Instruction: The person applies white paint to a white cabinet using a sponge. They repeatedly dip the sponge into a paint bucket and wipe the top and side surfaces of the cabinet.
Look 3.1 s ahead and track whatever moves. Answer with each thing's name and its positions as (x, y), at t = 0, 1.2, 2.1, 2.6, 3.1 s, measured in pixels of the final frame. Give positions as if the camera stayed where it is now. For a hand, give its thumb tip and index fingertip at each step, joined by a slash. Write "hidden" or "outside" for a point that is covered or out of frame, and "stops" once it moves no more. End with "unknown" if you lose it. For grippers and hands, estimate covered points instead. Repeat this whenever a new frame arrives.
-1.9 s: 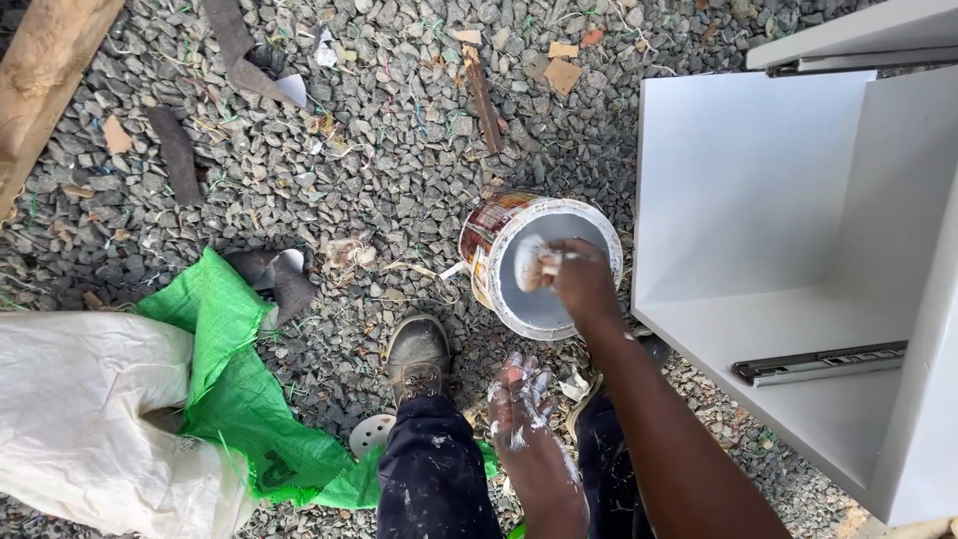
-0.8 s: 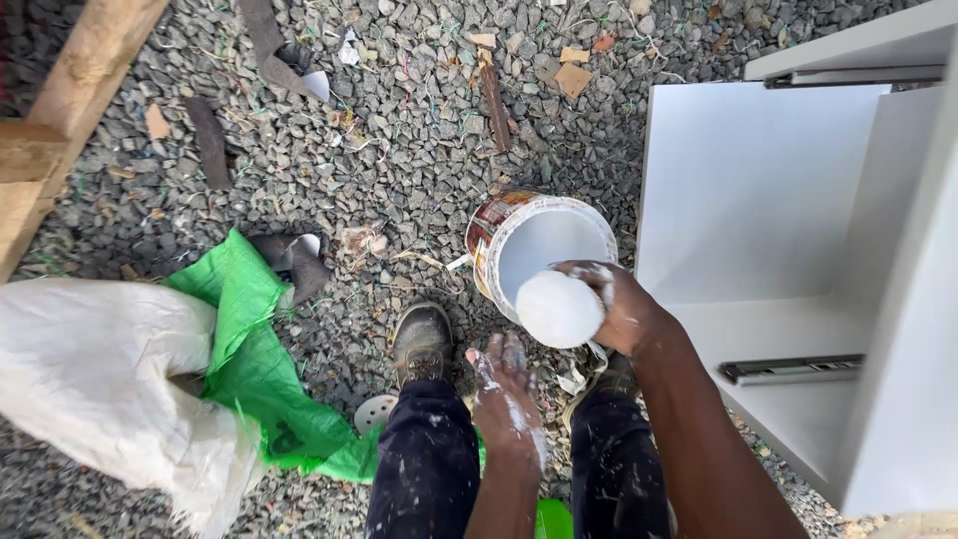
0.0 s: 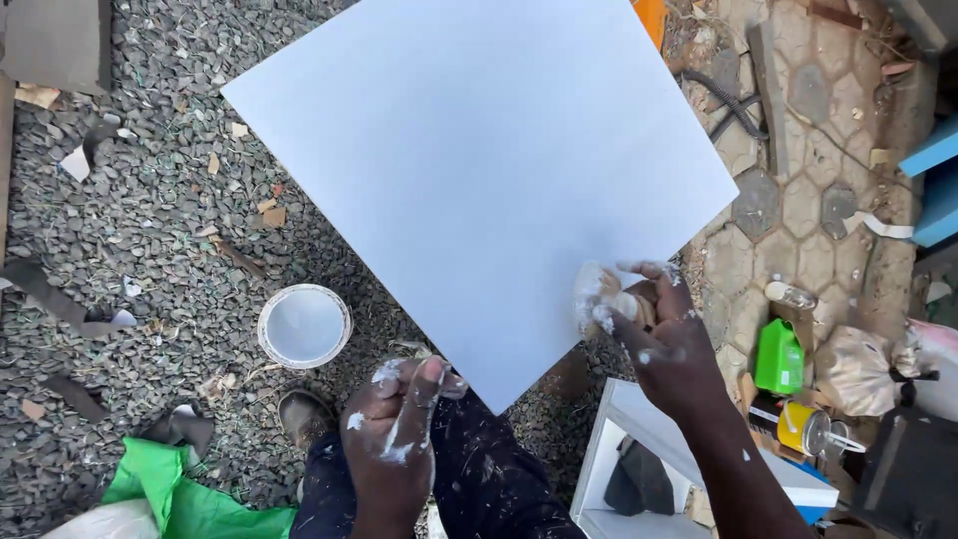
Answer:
paint-soaked sponge: (603, 302) (730, 186) (591, 293) (673, 192) (451, 358)
left hand: (430, 365)/(452, 387) (486, 302)/(491, 291) (456, 366)/(465, 349) (478, 313)/(484, 298) (371, 383)/(388, 363)
right hand: (609, 305)/(612, 278) (743, 181)/(735, 176) (599, 325)/(581, 295) (686, 179)/(677, 185) (425, 416)/(422, 393)

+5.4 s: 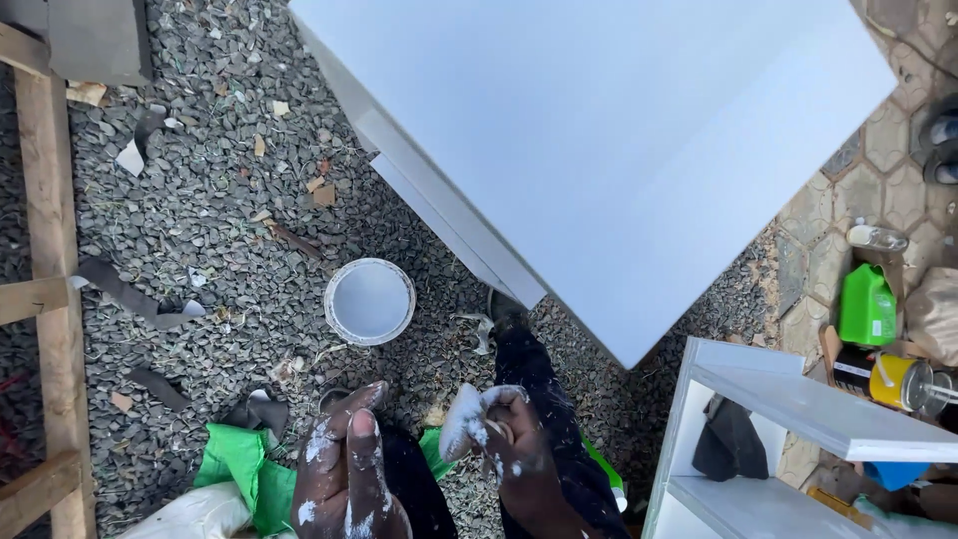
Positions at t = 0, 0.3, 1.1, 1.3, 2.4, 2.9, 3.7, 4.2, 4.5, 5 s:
paint-soaked sponge: (465, 421) (376, 333) (367, 306) (364, 308) (417, 415) (709, 136) outside (767, 65) (541, 275) outside
left hand: (349, 415)/(365, 395) (358, 384)/(371, 374) (371, 378)/(370, 368) (393, 393)/(375, 396) (322, 407)/(331, 384) unknown
right hand: (477, 418)/(476, 402) (377, 335)/(376, 324) (375, 292)/(372, 289) (376, 295)/(369, 300) (433, 388)/(416, 369) (723, 131)/(718, 107) outside (761, 64)/(753, 65) (564, 306)/(567, 295) outside

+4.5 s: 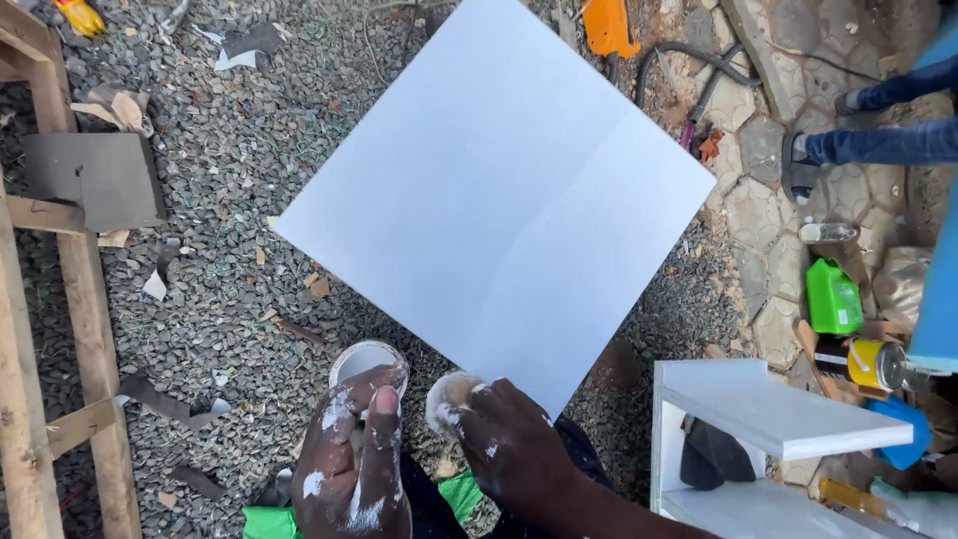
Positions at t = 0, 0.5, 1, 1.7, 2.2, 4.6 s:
paint-soaked sponge: (452, 403) (665, 102) (468, 338) (424, 359) (617, 59) (411, 434)
left hand: (378, 411)/(396, 394) (461, 307)/(469, 301) (395, 317)/(401, 302) (382, 297)/(389, 286) (400, 309)/(410, 294) (252, 457)/(265, 432)
right hand: (472, 421)/(470, 416) (663, 98)/(662, 95) (469, 357)/(458, 349) (424, 357)/(427, 361) (617, 60)/(616, 58) (404, 394)/(400, 382)

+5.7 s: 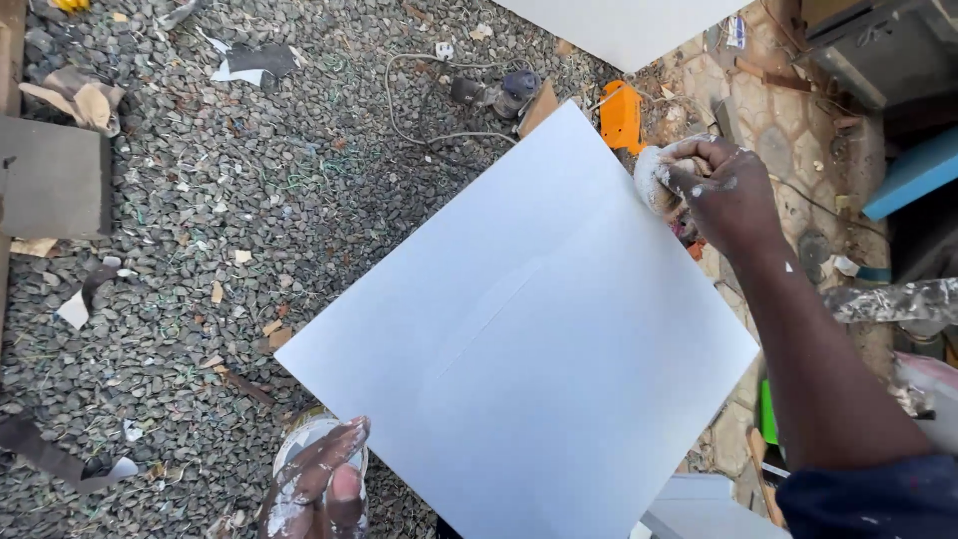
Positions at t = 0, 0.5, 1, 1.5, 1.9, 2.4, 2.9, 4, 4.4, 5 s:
paint-soaked sponge: (662, 180) (540, 295) (355, 442) (424, 326) (611, 131) (592, 118) (333, 337) hidden hidden (390, 532)
left hand: (354, 473)/(362, 434) (369, 467)/(374, 425) (329, 489)/(338, 433) (295, 428)/(306, 389) (318, 363)/(318, 332) (348, 350)/(335, 306) (153, 449)/(158, 400) outside outside outside/(322, 538)
right hand: (661, 187)/(663, 182) (556, 302)/(551, 308) (346, 487)/(356, 481) (427, 338)/(438, 346) (611, 142)/(602, 144) (589, 127)/(592, 123) (331, 349)/(337, 347) (365, 477)/(378, 471) outside (407, 529)/(400, 514)

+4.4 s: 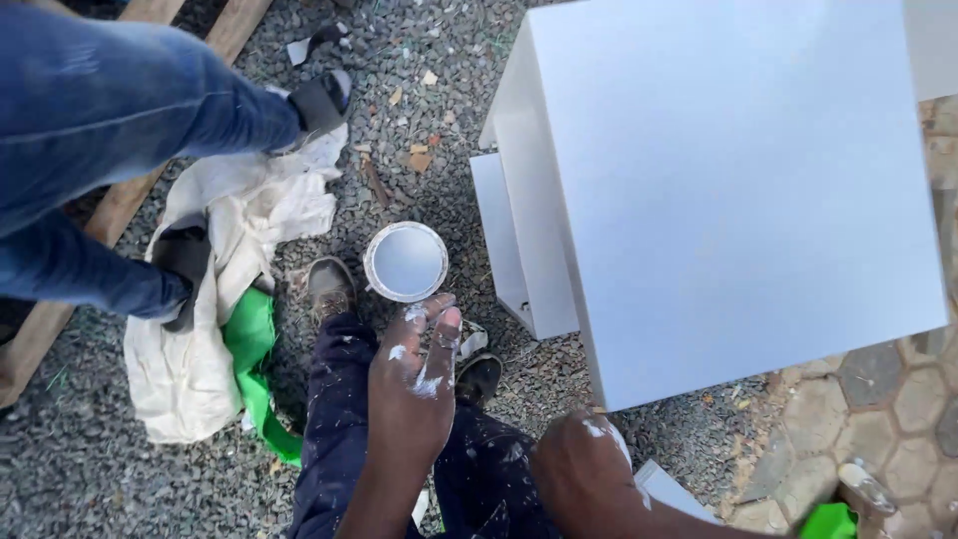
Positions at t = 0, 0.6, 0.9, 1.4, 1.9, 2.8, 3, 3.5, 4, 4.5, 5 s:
paint-soaked sponge: hidden (436, 335) (408, 319) (400, 310) (403, 367) outside outside outside outside outside outside
small bucket of white paint: (406, 262) (406, 262) (406, 262) (403, 265) (407, 298) outside outside outside outside outside outside
left hand: (448, 318)/(453, 302) (368, 325)/(375, 319) (383, 313)/(382, 315) (376, 313)/(377, 309) (376, 352)/(375, 345) outside outside outside outside outside outside
right hand: (554, 461)/(561, 446) (453, 340)/(452, 328) (422, 321)/(423, 317) (422, 309)/(417, 306) (435, 364)/(426, 353) outside outside outside outside outside outside

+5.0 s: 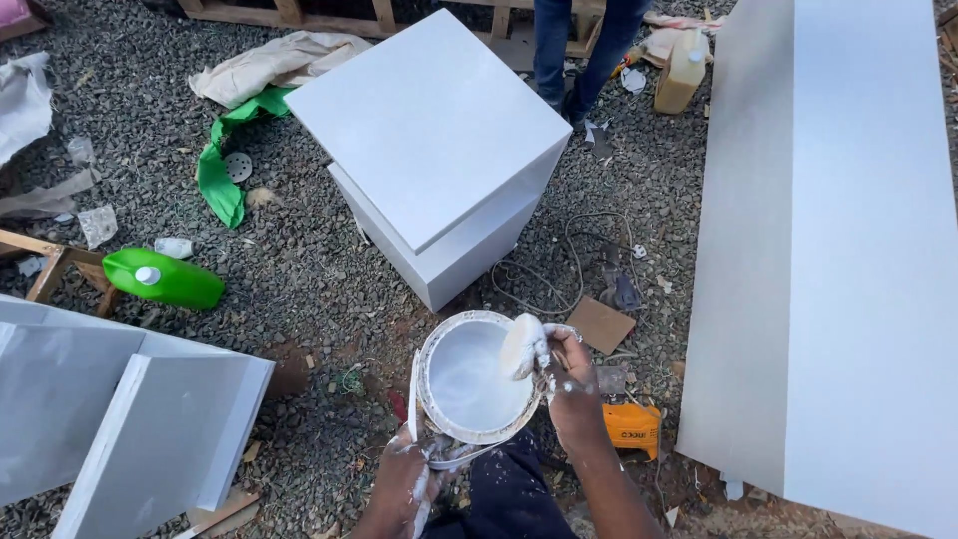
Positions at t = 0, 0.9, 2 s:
paint-soaked sponge: (522, 347) (554, 162) (487, 226)
small bucket of white paint: (477, 379) (476, 302) (454, 323)
left hand: (442, 430)/(438, 415) (468, 345)/(459, 349) (448, 358)/(428, 359)
right hand: (540, 344)/(539, 325) (566, 166)/(564, 163) (490, 227)/(499, 222)

